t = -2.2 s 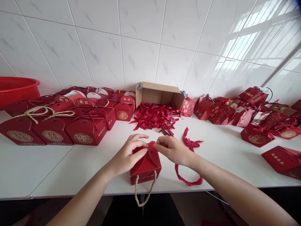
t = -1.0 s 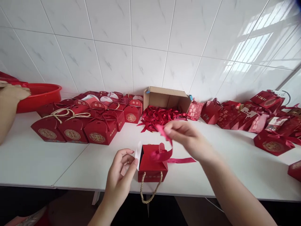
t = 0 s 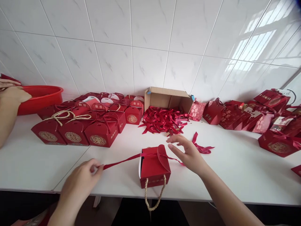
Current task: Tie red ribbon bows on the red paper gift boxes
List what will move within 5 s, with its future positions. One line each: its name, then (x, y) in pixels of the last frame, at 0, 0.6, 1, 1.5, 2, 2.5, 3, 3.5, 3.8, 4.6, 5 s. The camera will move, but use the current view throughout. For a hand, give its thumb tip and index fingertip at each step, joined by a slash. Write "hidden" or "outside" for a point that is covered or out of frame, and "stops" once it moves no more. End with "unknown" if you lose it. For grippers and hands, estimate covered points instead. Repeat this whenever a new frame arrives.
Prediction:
red satin ribbon: (158, 160) (160, 156) (159, 152) (154, 155) (154, 151) (156, 154) (161, 140) (160, 137) (160, 135) (164, 143) (164, 136)
right hand: (167, 144)/(165, 142) (175, 156)/(180, 167) (179, 147)/(183, 155) (173, 161)/(165, 162) (187, 147)/(189, 150) (195, 130)/(192, 131) (161, 124)/(162, 134) (167, 114)/(163, 128) (168, 116)/(160, 125) (170, 134)/(160, 141) (173, 133)/(164, 140)

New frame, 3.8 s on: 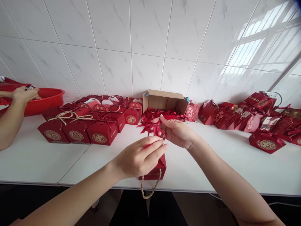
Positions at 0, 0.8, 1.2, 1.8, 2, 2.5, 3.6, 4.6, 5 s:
red gift box with gold rope handle: (155, 167) (155, 167) (155, 167) (155, 167) (155, 167) (155, 167) (160, 157) (158, 154) (158, 154)
red satin ribbon: (154, 131) (157, 137) (157, 131) (156, 152) (156, 151) (159, 152) (170, 145) (161, 143) (157, 144)
left hand: (158, 154)/(169, 149) (154, 121)/(160, 129) (157, 122)/(157, 126) (130, 149)/(124, 155) (137, 151)/(136, 148) (152, 152)/(141, 153) (165, 146)/(165, 138) (159, 137)/(156, 139) (152, 141)/(150, 135)
right hand: (160, 115)/(154, 122) (162, 129)/(154, 135) (165, 128)/(157, 135) (188, 147)/(183, 144) (188, 142)/(185, 136) (166, 151)/(173, 160) (178, 145)/(178, 151) (165, 142)/(164, 146) (159, 142)/(157, 145)

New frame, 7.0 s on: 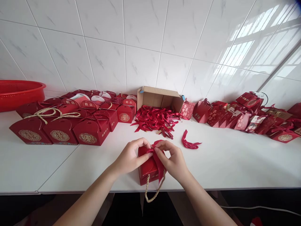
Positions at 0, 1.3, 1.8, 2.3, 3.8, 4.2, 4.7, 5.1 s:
red gift box with gold rope handle: (150, 166) (151, 170) (150, 174) (148, 177) stops
red satin ribbon: (155, 152) (153, 157) (152, 158) (151, 167) (148, 171) (149, 172) (153, 170) (154, 169)
left hand: (151, 151)/(149, 151) (150, 152)/(150, 151) (148, 155)/(150, 160) (147, 156)/(152, 162) (146, 162)/(145, 163) (149, 160)/(143, 161) (156, 163)/(142, 162) (156, 166)/(140, 161)
right hand: (156, 149)/(155, 150) (155, 150)/(152, 157) (162, 156)/(160, 152) (154, 166)/(149, 161) (161, 167)/(147, 172) (163, 167)/(149, 176) (163, 166)/(156, 170) (166, 162)/(170, 166)

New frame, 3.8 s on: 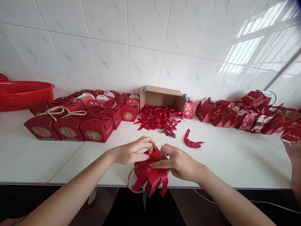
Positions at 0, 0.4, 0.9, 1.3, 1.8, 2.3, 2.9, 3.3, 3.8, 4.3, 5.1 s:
red satin ribbon: (150, 167) (151, 168) (155, 166) (156, 165) (157, 163) (155, 159) (148, 159) (152, 168) (155, 164) (156, 164) (153, 162)
left hand: (148, 158)/(147, 159) (151, 156)/(145, 157) (158, 159)/(144, 157) (158, 162)/(142, 156) (158, 163)/(141, 155) (152, 159)/(156, 159) (147, 160)/(153, 160) (158, 162)/(156, 160) (157, 159)/(140, 155) (158, 161)/(141, 159) (125, 147)/(133, 146)
right hand: (162, 163)/(149, 168) (165, 164)/(151, 171) (165, 162)/(157, 166) (168, 159)/(171, 162) (171, 157)/(175, 158) (171, 160)/(165, 158) (155, 165)/(154, 171) (161, 169)/(153, 169) (165, 158)/(158, 156) (172, 156)/(172, 164) (178, 166)/(173, 147)

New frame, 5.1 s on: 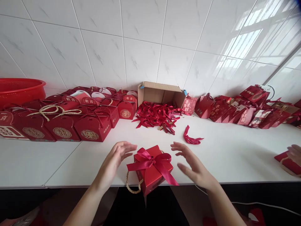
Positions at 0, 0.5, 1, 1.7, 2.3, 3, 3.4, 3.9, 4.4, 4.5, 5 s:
red gift box with gold rope handle: (152, 169) (156, 167) (218, 150) (248, 133) stops
red satin ribbon: (153, 161) (158, 162) (221, 142) (251, 126) stops
red satin ribbon: (191, 139) (191, 139) (191, 139) (189, 136) (144, 159) (146, 166) (146, 173) (155, 174) (179, 178) (184, 178) (190, 171)
red gift box with red cord handle: (93, 127) (93, 127) (93, 127) (93, 127) (93, 127) (93, 127) (93, 127) (93, 127) (93, 127) (95, 126) (128, 155)
left hand: (123, 147)/(132, 145) (135, 174)/(140, 163) (136, 175)/(140, 169) (136, 175)/(140, 172) (139, 172)/(142, 172) (101, 169)/(105, 161) (146, 179)/(142, 165) (146, 180)/(134, 154) (103, 130)/(87, 118) (104, 128)/(92, 118) (120, 161)/(130, 151)
right hand: (178, 164)/(174, 145) (154, 192)/(179, 157) (205, 167)/(235, 162) (187, 147)/(184, 141) (149, 176)/(142, 174) (180, 162)/(181, 159) (154, 184)/(147, 184) (158, 179)/(156, 174) (190, 171)/(185, 175) (193, 172)/(188, 177) (191, 171)/(188, 178)

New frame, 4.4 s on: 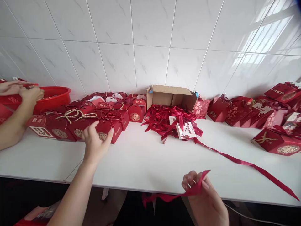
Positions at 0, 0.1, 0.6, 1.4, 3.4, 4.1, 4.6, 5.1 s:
red satin ribbon: (188, 191) (193, 193) (201, 188) (176, 175) hidden (159, 183) stops
red gift box with red cord handle: (106, 129) (108, 129) (137, 158) (157, 171) (153, 171) (153, 174) stops
left hand: (114, 132)/(101, 122) (116, 131)/(106, 122) (129, 164)/(139, 154) (151, 190)/(164, 181) (138, 161)/(137, 159) (142, 163)/(138, 161) (140, 163)/(136, 158) (142, 155)/(141, 166)
right hand: (202, 181)/(197, 185) (206, 183)/(200, 189) (203, 181)/(201, 189) (169, 161)/(180, 170) unknown

